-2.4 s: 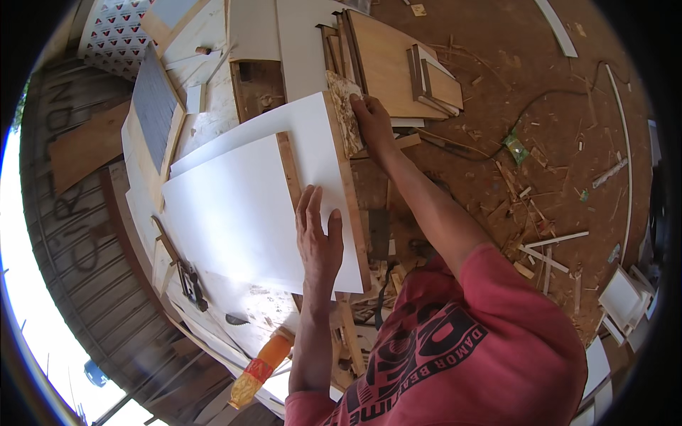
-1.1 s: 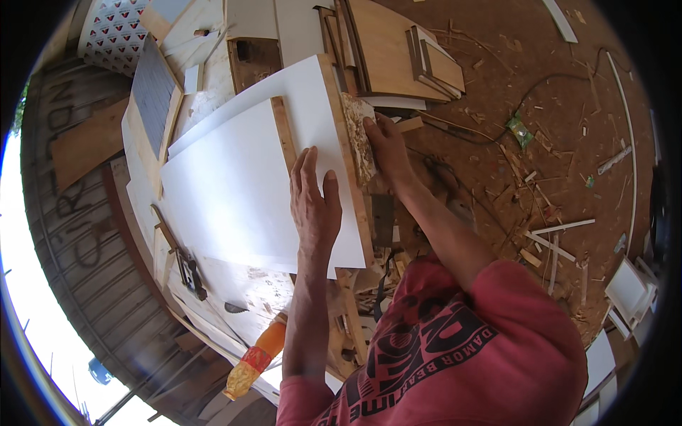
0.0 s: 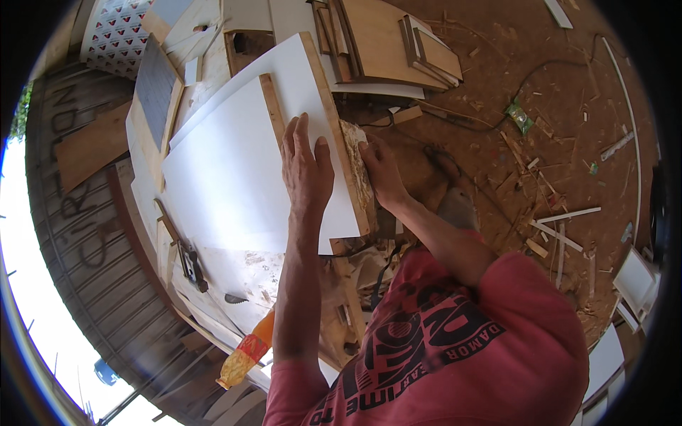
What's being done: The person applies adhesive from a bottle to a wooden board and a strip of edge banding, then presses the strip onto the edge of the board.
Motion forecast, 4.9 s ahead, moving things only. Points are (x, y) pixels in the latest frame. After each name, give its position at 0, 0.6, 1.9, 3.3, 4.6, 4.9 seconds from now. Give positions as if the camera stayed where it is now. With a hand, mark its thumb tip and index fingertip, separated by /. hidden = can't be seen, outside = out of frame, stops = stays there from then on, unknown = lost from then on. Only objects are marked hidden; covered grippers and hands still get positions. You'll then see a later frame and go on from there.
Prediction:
glue-stained flat spreader: (357, 170) (366, 158) (376, 230) (438, 130) (355, 77) (304, 104)
large white laminated board: (304, 96) (304, 96) (304, 96) (304, 96) (290, 105) (267, 128)
left hand: (319, 139)/(303, 116) (316, 142)/(302, 118) (324, 142)/(306, 115) (323, 74)/(296, 29) (356, 161)/(328, 133) (321, 178)/(294, 153)
right hand: (361, 146)/(364, 140) (372, 143)/(379, 137) (378, 221)/(383, 201) (453, 116)/(449, 113) (334, 66)/(335, 73) (288, 82)/(283, 95)

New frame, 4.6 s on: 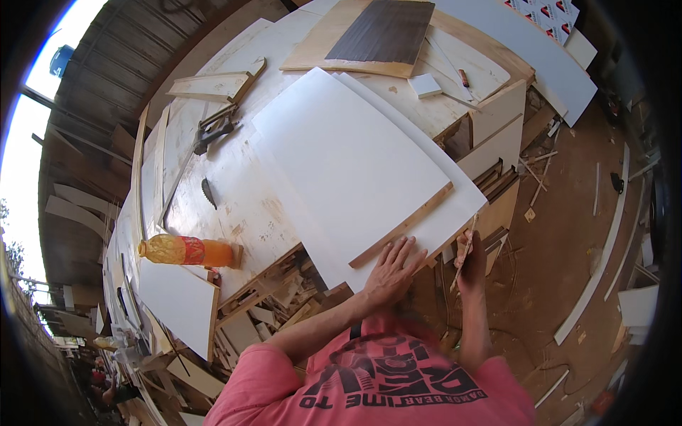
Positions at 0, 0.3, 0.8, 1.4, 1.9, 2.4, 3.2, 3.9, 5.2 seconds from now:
glue-stained flat spreader: (466, 250) (440, 227) (467, 224) (314, 189) (222, 247) (223, 259) (259, 260) (277, 284) (276, 292)
orange glue bottle with red label: (190, 251) (190, 251) (190, 251) (190, 251) (190, 251) (190, 251) (187, 242) (211, 278) (194, 267)
large white laminated board: (439, 222) (415, 209) (409, 202) (326, 253) stops
left hand: (409, 275)/(424, 250) (384, 254)/(397, 227) (382, 254)/(387, 223) (246, 273)/(238, 255) (236, 281)/(243, 283) (222, 286)/(230, 282) (192, 243)/(180, 227) (222, 270)/(230, 250) (219, 274)/(223, 243)
right hand: (470, 234)/(463, 233) (453, 209)/(441, 206) (471, 226)/(477, 213) (345, 232)/(346, 178) (244, 284)/(229, 251) (244, 265)/(232, 256) (264, 263)/(273, 247) (284, 286)/(291, 260) (282, 290)/(287, 266)

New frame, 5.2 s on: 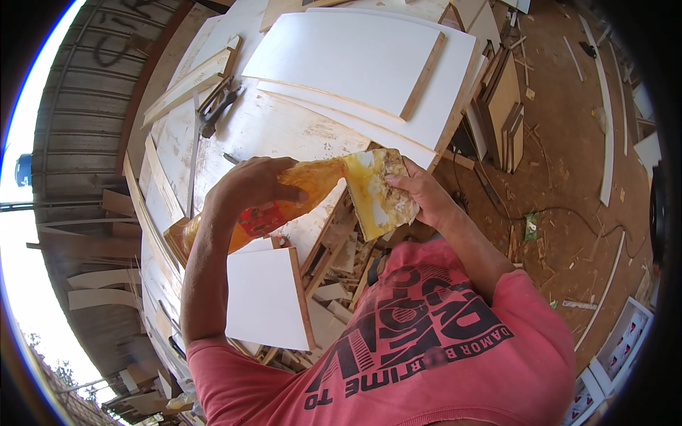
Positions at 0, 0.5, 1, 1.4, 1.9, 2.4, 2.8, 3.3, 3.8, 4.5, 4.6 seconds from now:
glue-stained flat spreader: (379, 192) (379, 191) (373, 99) (368, 78) (360, 84) (566, 108) (528, 136) (537, 122) (516, 100) (471, 96) (469, 94)
orange glue bottle with red label: (266, 208) (266, 209) (307, 199) (325, 183) (322, 181) (253, 193) (250, 201) (263, 195) stops
left hand: (305, 199)/(291, 170) (290, 197)/(289, 167) (315, 196)/(310, 153) (334, 174)/(315, 132) (322, 170)/(298, 134) (229, 200)/(218, 194) (219, 229)/(210, 213) (369, 183)/(347, 167) (435, 129)/(441, 104) (431, 131)/(433, 101) (430, 131)/(432, 101)
right hand: (389, 180)/(378, 160) (388, 179)/(377, 157) (392, 108)/(384, 81) (389, 101)/(386, 62) (389, 117)/(381, 72) (581, 125)/(562, 107) (530, 150)/(519, 154) (545, 134)/(541, 124) (534, 124)/(528, 109) (481, 89)/(473, 93) (479, 87)/(470, 90)

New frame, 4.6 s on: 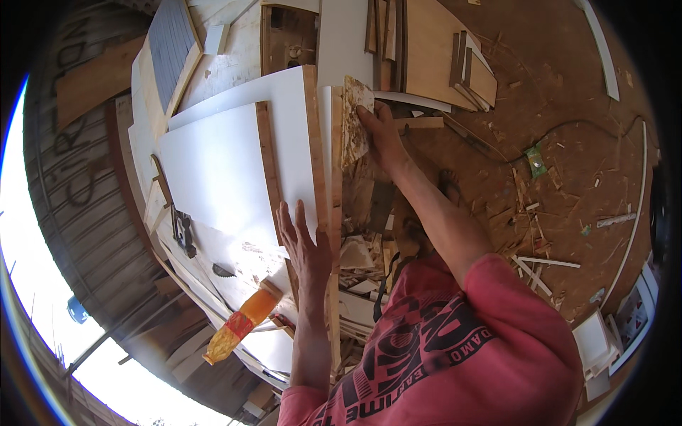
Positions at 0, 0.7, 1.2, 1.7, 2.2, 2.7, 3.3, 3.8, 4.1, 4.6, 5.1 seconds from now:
glue-stained flat spreader: (357, 120) (360, 115) (373, 132) (360, 154) (364, 172) (358, 197) (358, 215) (362, 232) (419, 208) (470, 171) (478, 156)
right hand: (361, 108)/(361, 104) (366, 105)/(371, 99) (376, 123)/(390, 117) (365, 146)/(371, 137) (370, 167)/(381, 156) (364, 191)/(371, 178) (362, 211)/(366, 199) (367, 227)/(376, 218) (424, 206)/(431, 197) (483, 169)/(483, 161) (491, 155)/(488, 149)

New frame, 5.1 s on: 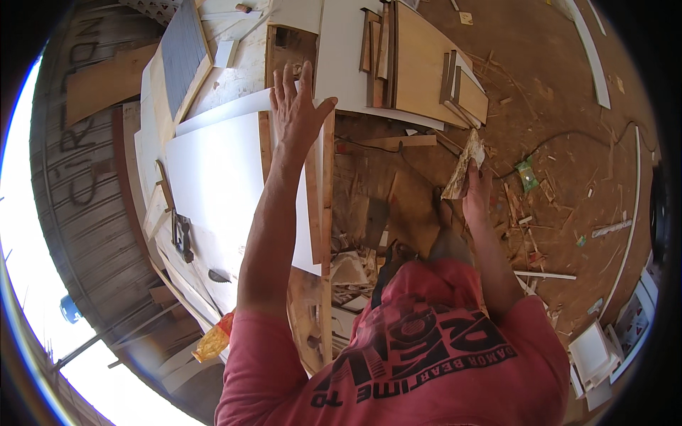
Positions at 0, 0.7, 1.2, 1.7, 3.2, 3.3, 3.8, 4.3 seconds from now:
glue-stained flat spreader: (464, 165) (437, 193) (478, 184) (453, 199) (198, 374) (196, 375) (194, 344) (193, 380)
orange glue bottle with red label: (215, 339) (215, 339) (215, 339) (215, 339) (215, 339) (231, 344) (230, 326) (226, 358)
left hand: (334, 101)/(308, 64) (334, 202)/(327, 165) (336, 97)/(318, 56) (330, 219)/(328, 190) (254, 335)/(233, 334) (248, 327)/(227, 327) (233, 320)/(215, 309) (223, 350)/(215, 347)
right hand: (475, 162)/(474, 158) (453, 179)/(452, 172) (489, 176)/(486, 173) (469, 180)/(466, 175) (192, 347)/(179, 325) (188, 348)/(173, 323) (242, 306)/(234, 278) (276, 279)/(271, 262)

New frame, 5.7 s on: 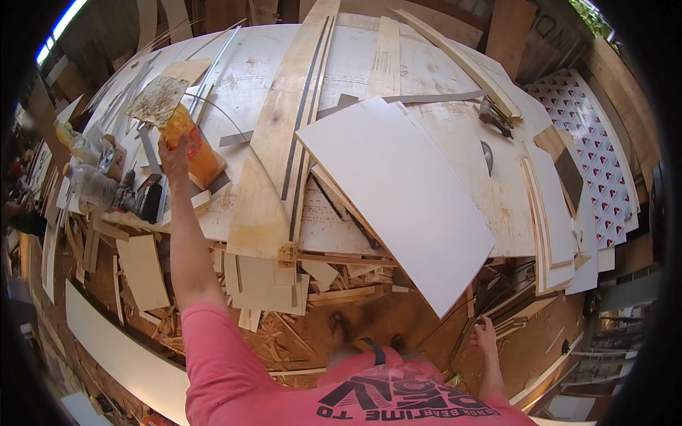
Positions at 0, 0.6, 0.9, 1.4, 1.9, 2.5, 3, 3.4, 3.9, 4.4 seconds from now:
left hand: (185, 130)/(172, 127) (177, 141)/(156, 138) (176, 163)/(156, 161) (287, 245)/(254, 235) (515, 260)/(514, 237) (517, 291)/(518, 277) (486, 293)/(484, 279) (489, 288)/(485, 275) (477, 299)/(470, 287) (385, 309)/(359, 307)
right hand: (477, 327)/(482, 318) (464, 329)/(470, 322) (464, 329)/(468, 320) (472, 328)/(477, 323) (501, 346)/(499, 345) (548, 302)/(552, 295) (550, 273)/(554, 261) (541, 279)/(544, 265) (517, 258)/(516, 240) (487, 255)/(484, 237)

